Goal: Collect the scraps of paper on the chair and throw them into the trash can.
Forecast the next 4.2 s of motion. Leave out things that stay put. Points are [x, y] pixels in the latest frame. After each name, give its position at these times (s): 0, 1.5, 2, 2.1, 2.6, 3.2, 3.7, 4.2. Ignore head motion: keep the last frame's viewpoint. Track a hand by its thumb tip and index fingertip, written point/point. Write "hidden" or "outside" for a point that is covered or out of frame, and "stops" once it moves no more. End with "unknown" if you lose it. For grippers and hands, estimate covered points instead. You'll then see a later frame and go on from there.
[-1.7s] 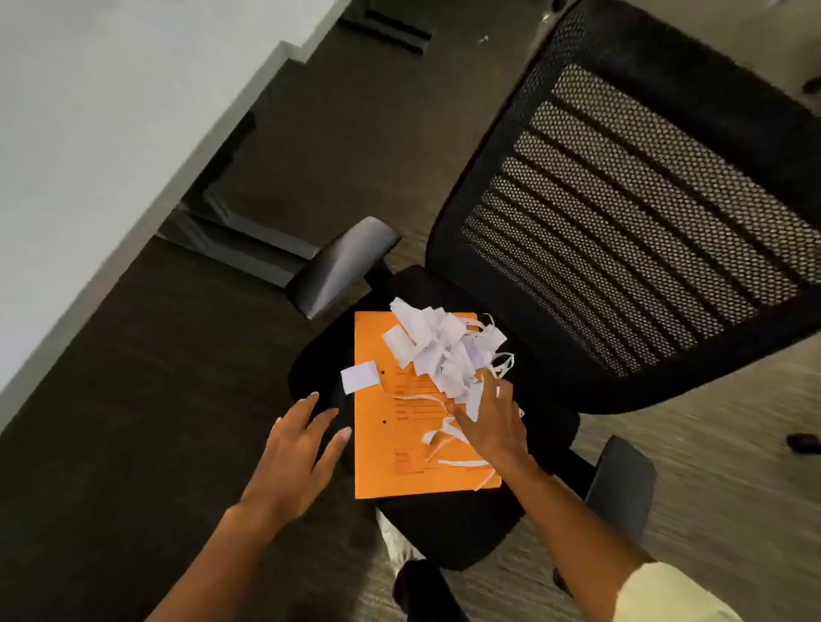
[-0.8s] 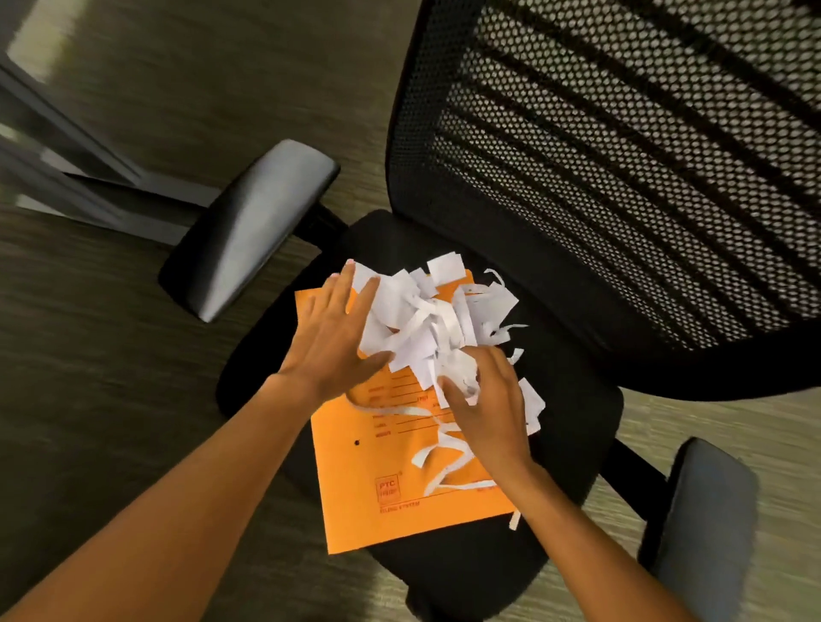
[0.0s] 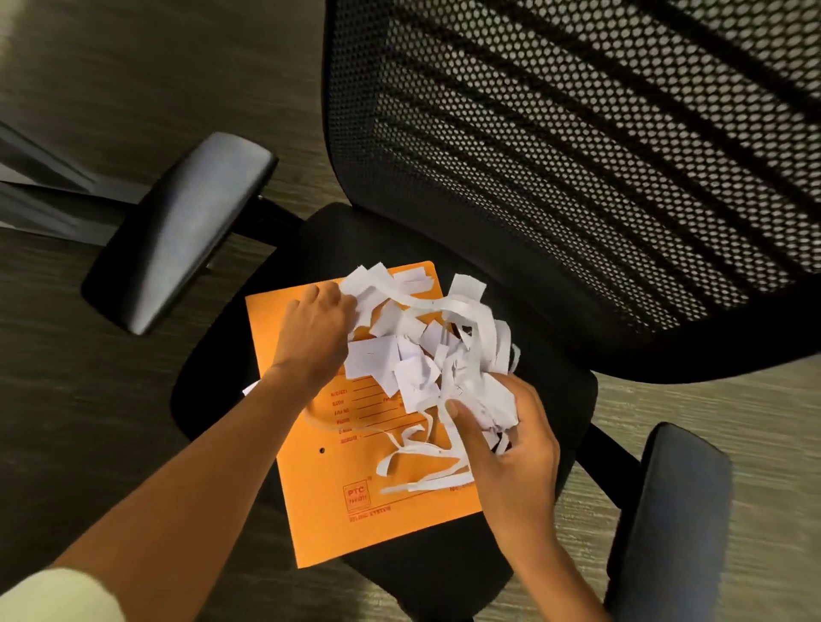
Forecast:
bunch of white paper strips and scraps: [477, 378] [227, 517] outside outside outside outside outside outside
small wad of white paper scraps: [358, 287] [161, 534] outside outside outside outside outside hidden
left hand: [346, 327]/[348, 301] [175, 537]/[183, 538] outside outside outside outside outside outside
right hand: [454, 407]/[484, 373] outside/[178, 555] outside outside outside outside outside outside

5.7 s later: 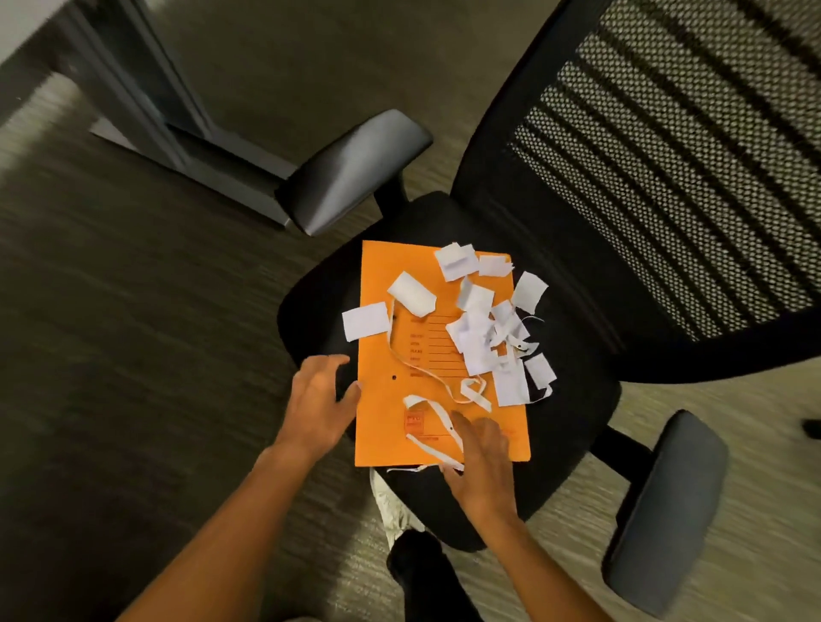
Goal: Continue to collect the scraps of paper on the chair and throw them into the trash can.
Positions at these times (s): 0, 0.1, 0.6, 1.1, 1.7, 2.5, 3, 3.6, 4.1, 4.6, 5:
bunch of white paper strips and scraps: [485, 337] [485, 337] [485, 337] [489, 330] [472, 331] [477, 326] [371, 370] [118, 609] outside outside outside
small wad of white paper scraps: [412, 294] [412, 294] [420, 298] [423, 327] [372, 312] [364, 320] [264, 400] outside outside outside hidden
left hand: [359, 383]/[345, 357] [372, 366]/[361, 338] [427, 320]/[428, 278] [408, 324]/[422, 305] [373, 328]/[356, 302] [381, 315]/[370, 323] [270, 400]/[267, 406] outside outside outside outside
right hand: [440, 464]/[453, 408] [444, 458]/[446, 417] [517, 369]/[512, 364] [468, 343]/[515, 299] [458, 348]/[470, 328] [467, 339]/[475, 318] [358, 392]/[354, 374] outside outside outside outside

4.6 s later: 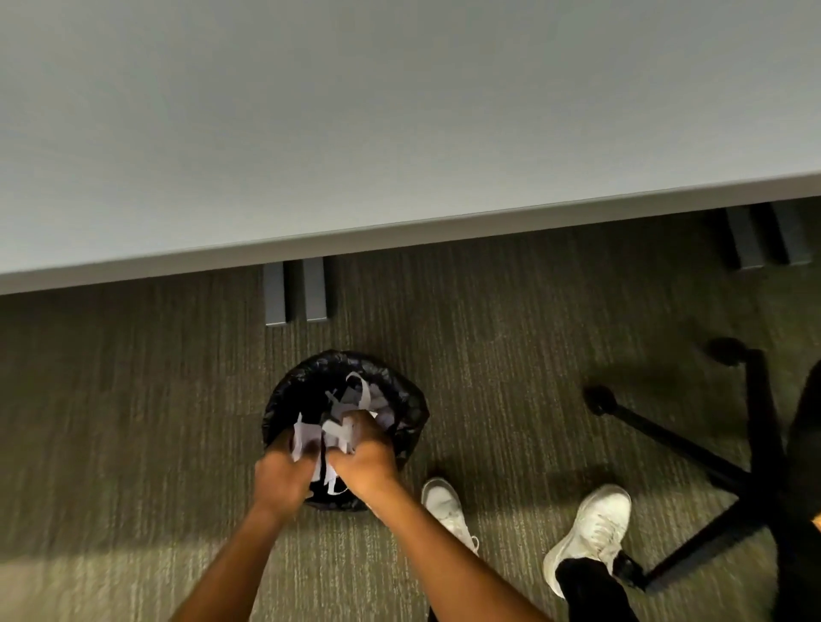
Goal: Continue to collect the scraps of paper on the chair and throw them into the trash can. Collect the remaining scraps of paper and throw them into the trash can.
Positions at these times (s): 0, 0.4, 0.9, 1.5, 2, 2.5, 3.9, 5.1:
bunch of white paper strips and scraps: [344, 433] [360, 406] hidden hidden hidden hidden hidden hidden
left hand: [317, 443]/[308, 433] [319, 439]/[300, 426] [401, 413]/[389, 395] [656, 414]/[648, 403] outside outside outside outside
right hand: [325, 450]/[337, 427] [325, 447]/[345, 405] [440, 414]/[460, 385] [693, 435]/[722, 412] outside outside outside outside

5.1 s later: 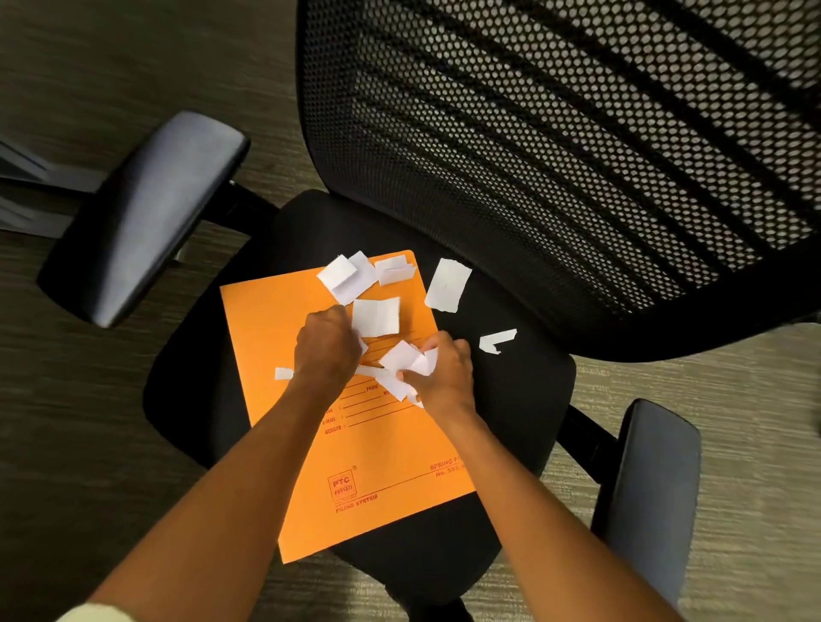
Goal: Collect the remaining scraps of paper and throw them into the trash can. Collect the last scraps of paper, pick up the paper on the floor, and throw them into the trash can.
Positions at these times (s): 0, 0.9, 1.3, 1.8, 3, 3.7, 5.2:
bunch of white paper scraps: [408, 363] [449, 302] [445, 288] [446, 290] outside outside outside
small bunch of white paper scraps: [359, 344] [389, 327] [379, 328] [320, 334] outside outside hidden
left hand: [356, 329]/[348, 327] [387, 331]/[365, 295] [368, 330]/[363, 321] [320, 348]/[312, 355] outside outside outside
right hand: [401, 371]/[421, 350] [448, 305]/[459, 291] [437, 300]/[454, 285] [446, 291]/[464, 274] outside outside outside

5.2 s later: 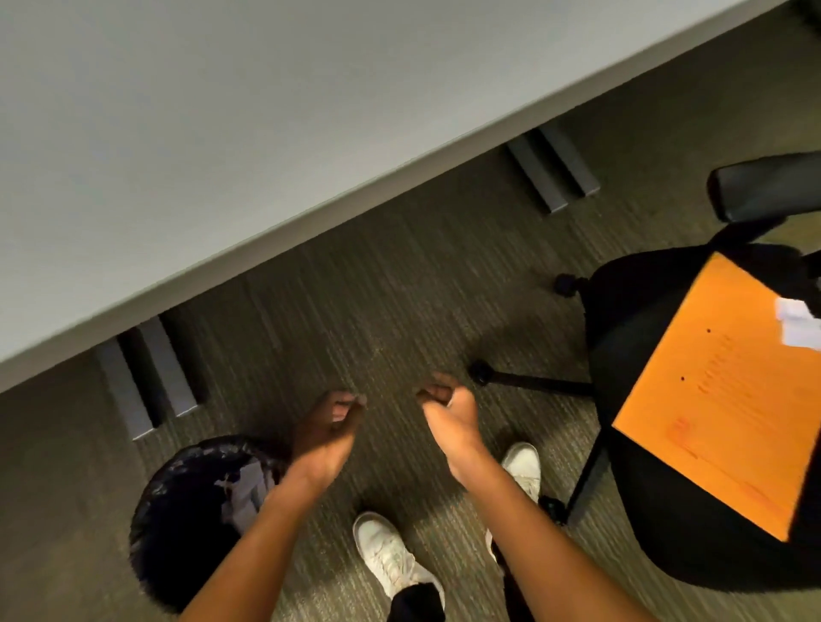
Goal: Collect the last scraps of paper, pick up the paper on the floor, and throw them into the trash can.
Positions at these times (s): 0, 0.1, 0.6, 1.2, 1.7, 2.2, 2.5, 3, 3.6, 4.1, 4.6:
folded white paper scraps: [798, 323] [798, 323] [798, 323] [798, 323] [798, 323] [812, 332] [810, 327] outside [747, 314] [638, 331] [483, 389]
small crumpled white paper scraps: outside outside outside outside outside outside [808, 360] [792, 380] [792, 367] [687, 355] [517, 390]
rectangular white paper slip: hidden hidden hidden hidden hidden hidden hidden [630, 379] [648, 366] [579, 361] [450, 389]
left hand: [361, 406]/[359, 405] [393, 386]/[393, 388] [590, 340]/[577, 344] [741, 340]/[725, 323] [806, 354]/[817, 309] [805, 343]/[818, 319] [800, 332]/[807, 319] [818, 304]/outside [760, 309]/[760, 304] [648, 335]/[642, 321] [492, 394]/[481, 382]
right hand: [418, 401]/[426, 378] [453, 379]/[462, 360] [689, 367]/[696, 358] outside outside outside outside [803, 378]/[803, 372] [805, 358]/[816, 356] [702, 348]/[705, 344] [514, 387]/[516, 375]

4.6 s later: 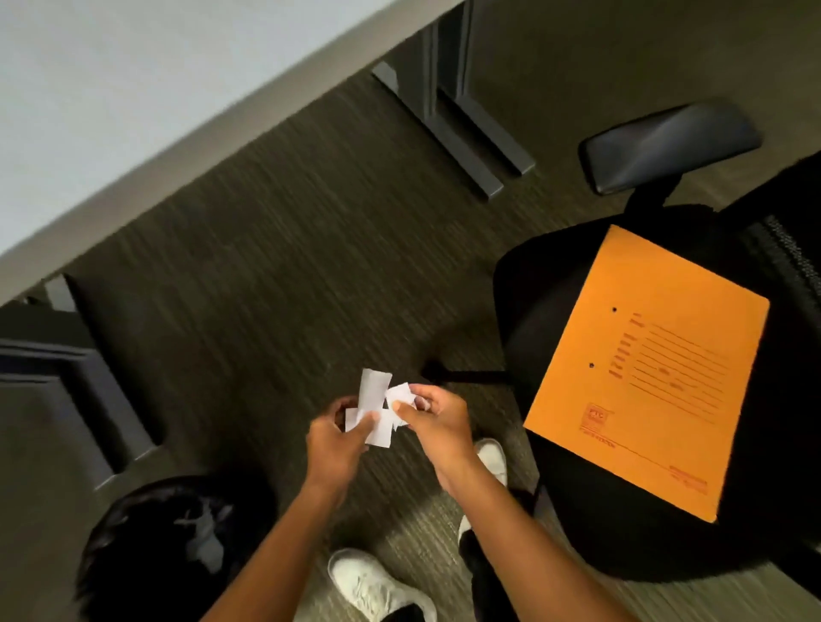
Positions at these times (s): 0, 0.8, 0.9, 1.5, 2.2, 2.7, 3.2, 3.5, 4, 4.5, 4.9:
folded white paper scraps: [371, 409] [163, 596] [142, 613] [92, 599] hidden hidden hidden hidden hidden hidden hidden
small crumpled white paper scraps: [407, 405] [178, 561] [159, 575] [117, 579] hidden hidden hidden hidden hidden hidden hidden
rectangular white paper slip: [399, 396] [301, 419] [301, 419] [301, 419] [301, 419] [301, 419] [305, 418] [305, 429] [259, 474] [129, 574] [103, 592]
left hand: [376, 414]/[366, 403] [156, 590]/[148, 588] [135, 607]/[129, 604] outside [258, 560]/[258, 558] [321, 500]/[322, 497] [315, 481]/[315, 480] [316, 495]/[317, 493] [287, 542]/[288, 536] outside outside
right hand: [396, 404]/[404, 389] [161, 585]/[163, 562] [141, 601]/[147, 575] [137, 595]/[150, 558] [283, 479]/[289, 459] [320, 437]/[325, 421] [314, 419]/[318, 411] [320, 429]/[322, 428] [277, 481]/[278, 475] [162, 585]/[158, 574] [183, 575]/[177, 568]

